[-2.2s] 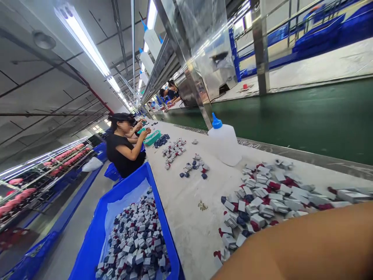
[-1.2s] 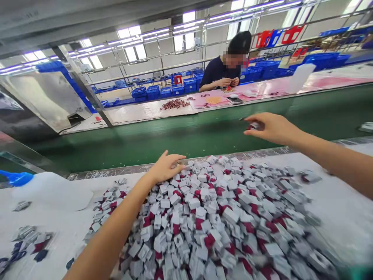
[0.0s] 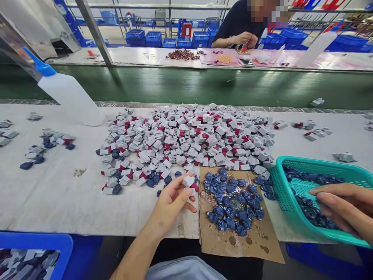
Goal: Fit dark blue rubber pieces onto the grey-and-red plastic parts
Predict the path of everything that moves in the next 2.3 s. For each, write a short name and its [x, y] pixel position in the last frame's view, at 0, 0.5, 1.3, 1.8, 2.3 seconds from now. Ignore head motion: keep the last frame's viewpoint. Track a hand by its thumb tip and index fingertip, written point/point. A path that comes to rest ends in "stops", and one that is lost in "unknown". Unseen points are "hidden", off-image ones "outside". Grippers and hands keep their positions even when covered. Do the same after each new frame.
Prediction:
grey-and-red plastic part: [190, 183] [196, 201] [197, 199] [206, 204] [216, 214]
left hand: [197, 187]/[194, 176] [200, 202]/[201, 190] [201, 200]/[204, 191] [208, 208]/[211, 197] [222, 220]/[216, 201]

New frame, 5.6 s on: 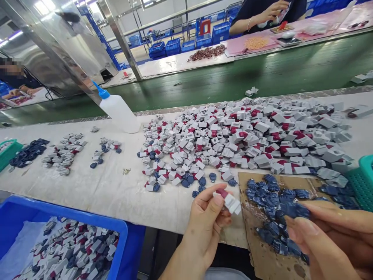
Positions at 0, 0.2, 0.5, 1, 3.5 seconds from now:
grey-and-red plastic part: [228, 201] [229, 193] [232, 193] [238, 201] hidden
dark blue rubber piece: hidden [281, 214] [260, 214] [255, 213] hidden
left hand: [224, 193]/[223, 187] [231, 197]/[222, 190] [239, 198]/[229, 192] [245, 210]/[227, 201] [241, 146]/[222, 148]

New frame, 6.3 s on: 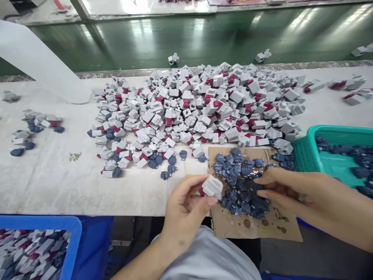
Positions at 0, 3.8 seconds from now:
white squeeze bottle with blue nozzle: [42, 62] [228, 162]
left hand: [220, 196]/[215, 180] [198, 151]/[223, 145]

